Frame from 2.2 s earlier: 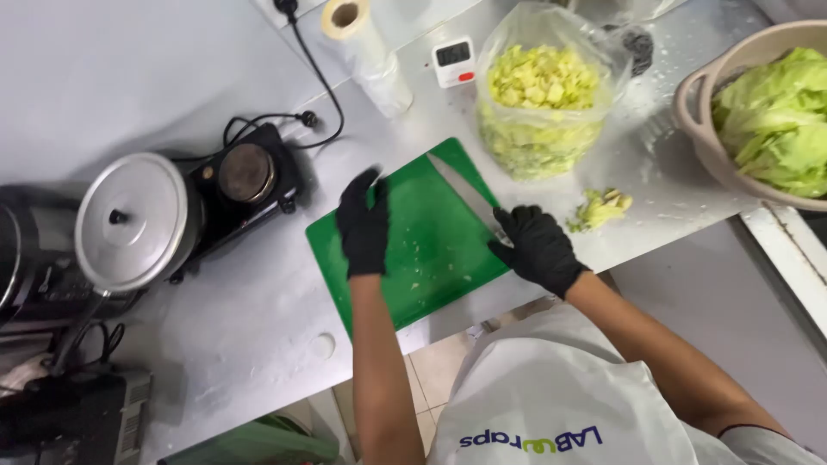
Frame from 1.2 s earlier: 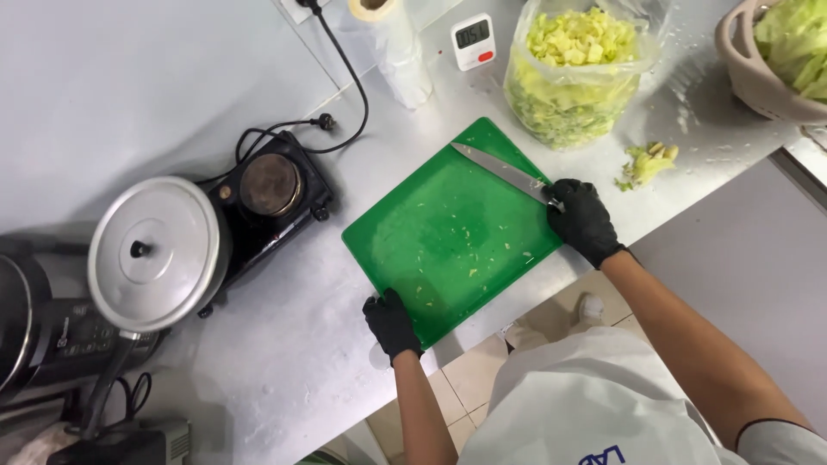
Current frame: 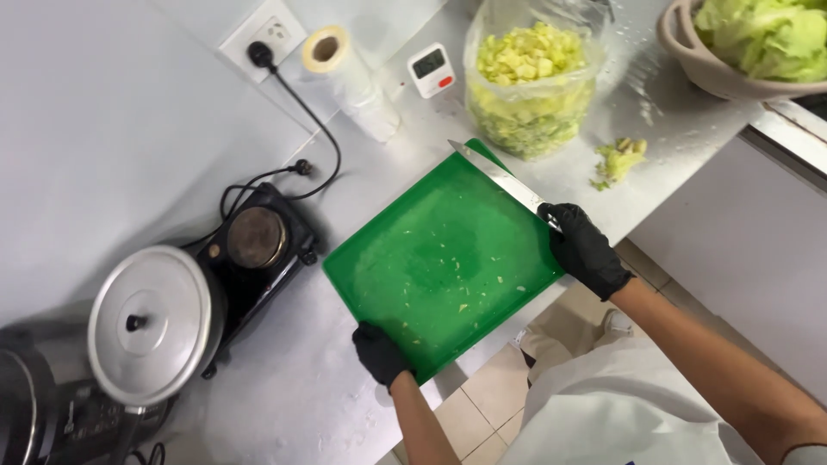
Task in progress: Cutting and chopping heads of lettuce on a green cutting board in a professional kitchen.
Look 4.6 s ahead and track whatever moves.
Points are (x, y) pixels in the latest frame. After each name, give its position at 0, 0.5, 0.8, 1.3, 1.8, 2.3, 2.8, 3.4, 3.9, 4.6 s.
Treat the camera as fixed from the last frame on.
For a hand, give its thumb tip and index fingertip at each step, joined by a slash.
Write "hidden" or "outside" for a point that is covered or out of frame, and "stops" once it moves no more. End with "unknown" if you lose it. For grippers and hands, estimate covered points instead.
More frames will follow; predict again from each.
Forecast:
green cutting board: (447, 261) (516, 268) (690, 243) outside outside outside outside outside outside outside
chef's knife: (510, 186) (635, 202) outside outside outside outside outside outside outside outside
left hand: (370, 325)/(370, 325) (389, 308)/(394, 309) (506, 246)/(501, 242) (785, 141)/(770, 150) outside outside outside outside outside outside
right hand: (553, 235)/(544, 211) (674, 280)/(675, 247) outside outside outside outside outside outside outside outside

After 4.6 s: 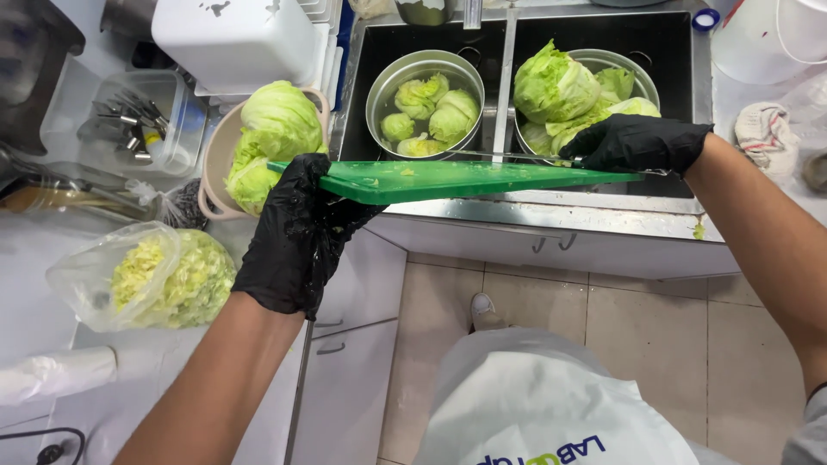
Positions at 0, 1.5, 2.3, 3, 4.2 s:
green cutting board: (446, 178) outside outside outside outside
chef's knife: (523, 156) (402, 278) (216, 456) (221, 460) outside
lettuce head: (280, 119) hidden hidden hidden (241, 243)
left hand: (312, 160)/(330, 163) outside outside outside (268, 261)/(261, 229)
right hand: (591, 166)/(568, 157) (507, 278)/(489, 257) (299, 414)/(278, 408) (302, 431)/(275, 419) (297, 280)/(291, 201)

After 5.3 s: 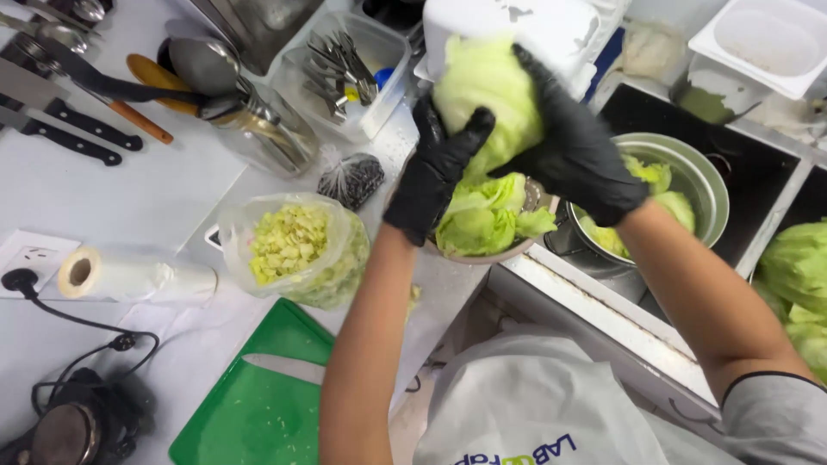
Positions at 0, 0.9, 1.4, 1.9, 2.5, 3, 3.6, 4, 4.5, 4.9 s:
chef's knife: (297, 369) (297, 369) (297, 369) (297, 369) (330, 380) (307, 401) (315, 430) (305, 431) (311, 428) (315, 433)
lettuce head: (487, 101) (467, 185) (371, 410) (315, 451) (298, 446) (300, 435) (301, 423) (309, 417) stops
left hand: (490, 120)/(446, 79) (470, 199)/(425, 177) (352, 423)/(352, 405) (314, 446)/(275, 439) (298, 446)/(272, 447) (333, 446)/(285, 452) (356, 434)/(280, 443) (353, 430)/(290, 432) (351, 432)/(293, 434) (355, 432)/(290, 439)
right hand: (498, 169)/(531, 39) (486, 149)/(470, 152) (386, 437)/(344, 377) (354, 453)/(315, 411) (396, 384)/(378, 367) (386, 403)/(374, 384) (393, 416)/(398, 405) (378, 412)/(393, 403) (380, 405)/(380, 390) (382, 411)/(386, 397)

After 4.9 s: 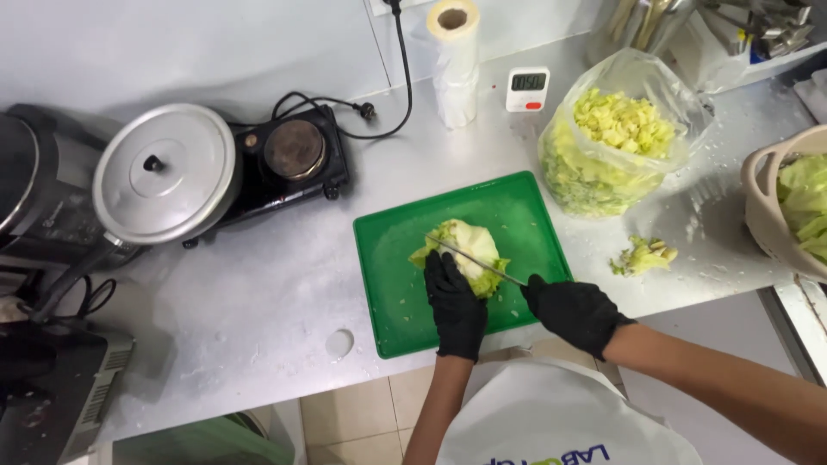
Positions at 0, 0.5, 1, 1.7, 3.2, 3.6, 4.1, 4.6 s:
chef's knife: (488, 267) (480, 268) (467, 263) (479, 268) (524, 286) (555, 296) (578, 295) (580, 292)
lettuce half: hidden hidden hidden hidden (464, 276) (454, 274) (430, 277) (418, 301)
left hand: (487, 295)/(444, 255) (481, 294)/(446, 260) (473, 290)/(448, 260) (470, 291)/(445, 257) (485, 294)/(432, 264) (475, 292)/(420, 266) (422, 287)/(411, 271) (405, 279)/(408, 287)
right hand: (534, 298)/(538, 291) (519, 300)/(524, 294) (500, 292)/(503, 284) (514, 300)/(519, 298) (593, 323)/(598, 327) (624, 330)/(642, 343) (642, 339)/(641, 335) (643, 340)/(642, 332)

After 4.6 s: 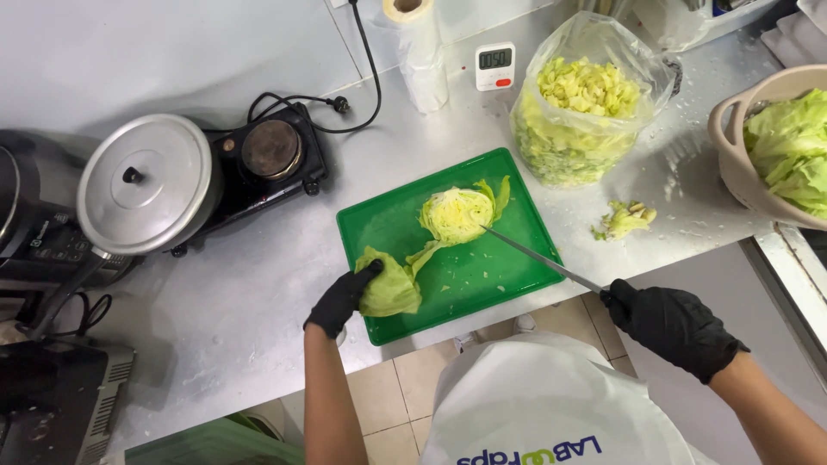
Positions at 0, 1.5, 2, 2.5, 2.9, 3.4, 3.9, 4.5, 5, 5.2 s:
chef's knife: (549, 264) (502, 279) (487, 280) (488, 279) (504, 270) (545, 262) (531, 260) (530, 257) (527, 261) (524, 268)
lettuce half: (457, 216) (472, 219) (474, 226) (437, 208) (415, 199) (449, 208) (452, 208) (465, 198) (462, 205) (457, 209)
left hand: (377, 265)/(385, 273) (480, 240)/(479, 187) (471, 246)/(470, 201) (450, 221)/(427, 180) (413, 192)/(401, 178) (459, 209)/(429, 198) (464, 223)/(405, 186) (458, 222)/(414, 182) (446, 207)/(439, 182) (479, 217)/(434, 181)
right hand: (615, 307)/(615, 299) (535, 298)/(545, 302) (522, 306)/(527, 301) (522, 303)/(529, 302) (552, 300)/(557, 302) (596, 306)/(594, 302) (576, 293)/(577, 294) (566, 291)/(566, 290) (564, 295)/(565, 295) (563, 300)/(563, 298)

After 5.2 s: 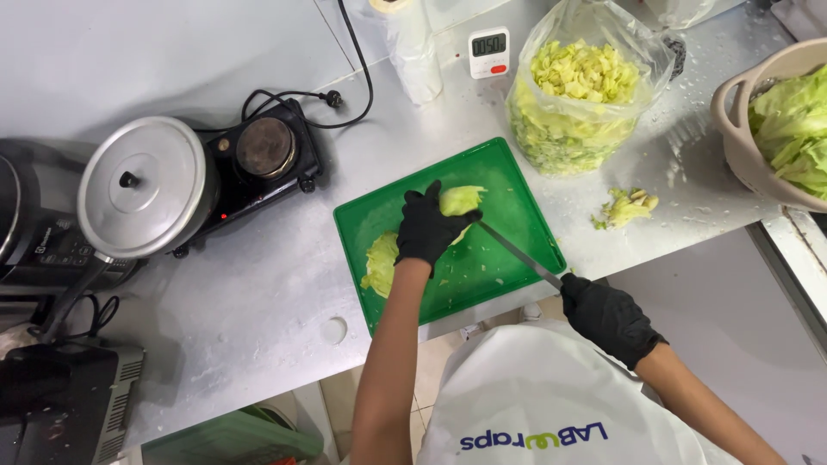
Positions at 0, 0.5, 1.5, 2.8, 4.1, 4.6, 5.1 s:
chef's knife: (530, 262) (531, 250) (472, 227) (502, 254) (484, 242) (512, 263) (553, 245)
lettuce half: (459, 207) (458, 210) (458, 206) (447, 201) (437, 200) (409, 182) (435, 187)
left hand: (481, 214)/(435, 178) (468, 212)/(442, 188) (468, 214)/(444, 186) (461, 210)/(423, 201) (451, 205)/(414, 204) (427, 189)/(389, 178) (447, 193)/(437, 158)
right hand: (570, 294)/(571, 292) (592, 301)/(564, 252) (498, 245)/(496, 232) (535, 296)/(517, 250) (525, 291)/(505, 250) (558, 311)/(533, 268) (589, 305)/(573, 255)

